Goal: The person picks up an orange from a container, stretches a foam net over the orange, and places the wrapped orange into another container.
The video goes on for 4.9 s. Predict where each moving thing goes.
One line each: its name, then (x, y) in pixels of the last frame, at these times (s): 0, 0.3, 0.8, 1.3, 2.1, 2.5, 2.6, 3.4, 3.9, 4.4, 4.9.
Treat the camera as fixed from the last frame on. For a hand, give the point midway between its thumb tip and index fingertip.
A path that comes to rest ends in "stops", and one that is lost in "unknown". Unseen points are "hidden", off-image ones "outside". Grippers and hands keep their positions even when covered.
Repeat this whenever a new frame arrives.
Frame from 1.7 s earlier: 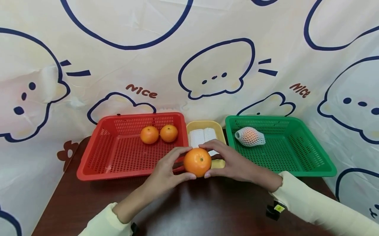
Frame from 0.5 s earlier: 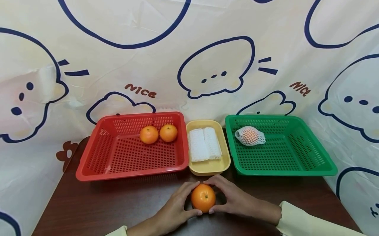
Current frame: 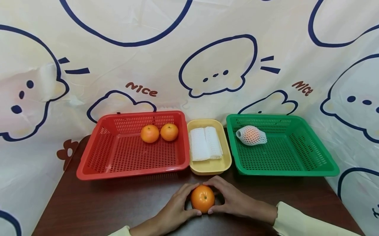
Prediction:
white foam net: (200, 144) (200, 144) (200, 144) (200, 144) (197, 145) (196, 144) (196, 145) (198, 140) (200, 139) (201, 146) (201, 159)
right hand: (200, 197) (200, 196) (200, 196) (198, 187) (195, 138) (194, 139) (193, 140) (197, 130) (199, 130) (203, 139) (202, 151)

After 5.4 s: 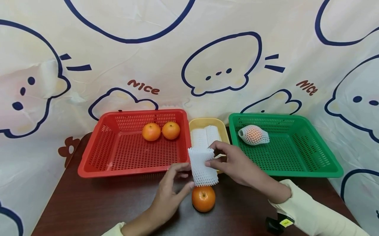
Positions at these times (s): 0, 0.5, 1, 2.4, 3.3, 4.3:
white foam net: (203, 167) (201, 172) (197, 170) (200, 174) (200, 164) (208, 158)
left hand: (190, 174) (191, 167) (188, 162) (191, 165) (182, 156) (188, 161)
right hand: (202, 160) (200, 167) (197, 168) (192, 174) (192, 163) (197, 157)

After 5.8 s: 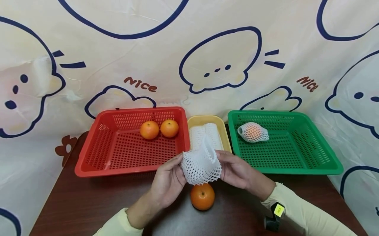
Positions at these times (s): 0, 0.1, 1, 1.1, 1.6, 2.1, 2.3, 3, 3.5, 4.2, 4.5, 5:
orange: (203, 196) (203, 196) (203, 196) (203, 196) (203, 196) (203, 196) (203, 196) (204, 195) (204, 192) (201, 189) (201, 187) (200, 185)
white foam net: (201, 165) (201, 166) (198, 167) (198, 167) (201, 178) (202, 196) (202, 197) (204, 196) (204, 193) (201, 189) (201, 187) (200, 185)
left hand: (182, 154) (182, 155) (179, 152) (179, 153) (182, 167) (184, 186) (183, 186) (186, 187) (186, 183) (185, 177) (188, 175) (189, 174)
right hand: (206, 153) (206, 153) (205, 161) (206, 156) (210, 161) (208, 180) (208, 180) (208, 181) (207, 177) (205, 176) stops

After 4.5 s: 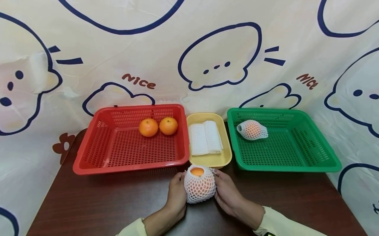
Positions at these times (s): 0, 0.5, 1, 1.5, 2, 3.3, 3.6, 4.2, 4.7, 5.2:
orange: (200, 184) (199, 182) (196, 178) (202, 185) (206, 179) (215, 167) (233, 151) (285, 121) (281, 129) (281, 131)
white foam net: (200, 185) (199, 183) (196, 179) (202, 186) (205, 181) (215, 169) (233, 152) (283, 121) (279, 129) (279, 131)
left hand: (186, 173) (188, 172) (187, 170) (186, 172) (194, 173) (206, 164) (213, 161) (245, 169) stops
right hand: (202, 171) (202, 171) (203, 178) (197, 181) (200, 178) (213, 164) (231, 148) (280, 122) (275, 130) (276, 131)

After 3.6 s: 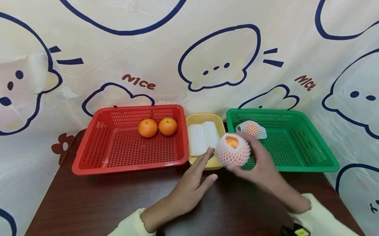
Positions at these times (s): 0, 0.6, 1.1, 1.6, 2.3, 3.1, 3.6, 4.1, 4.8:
orange: (233, 151) (283, 122) (279, 130) (279, 132) (279, 131) (282, 131) stops
white foam net: (233, 151) (282, 122) (277, 130) (277, 132) (277, 131) (282, 131) stops
left hand: (213, 161) (244, 169) (245, 168) (245, 167) (245, 167) (199, 151) (100, 163) (90, 167) (90, 167)
right hand: (230, 148) (278, 122) (274, 130) (274, 132) (274, 131) (223, 115) (161, 121) (160, 126) (159, 126)

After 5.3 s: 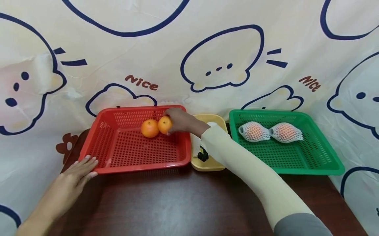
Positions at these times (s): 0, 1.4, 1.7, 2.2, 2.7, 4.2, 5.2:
orange: (166, 125) (187, 138) (194, 144) (205, 162) (209, 184) (206, 200) (206, 200)
left hand: (95, 165) (182, 138) (189, 143) (201, 161) (206, 184) (204, 199) (204, 199)
right hand: (161, 125) (183, 137) (192, 143) (203, 161) (208, 184) (205, 199) (210, 132)

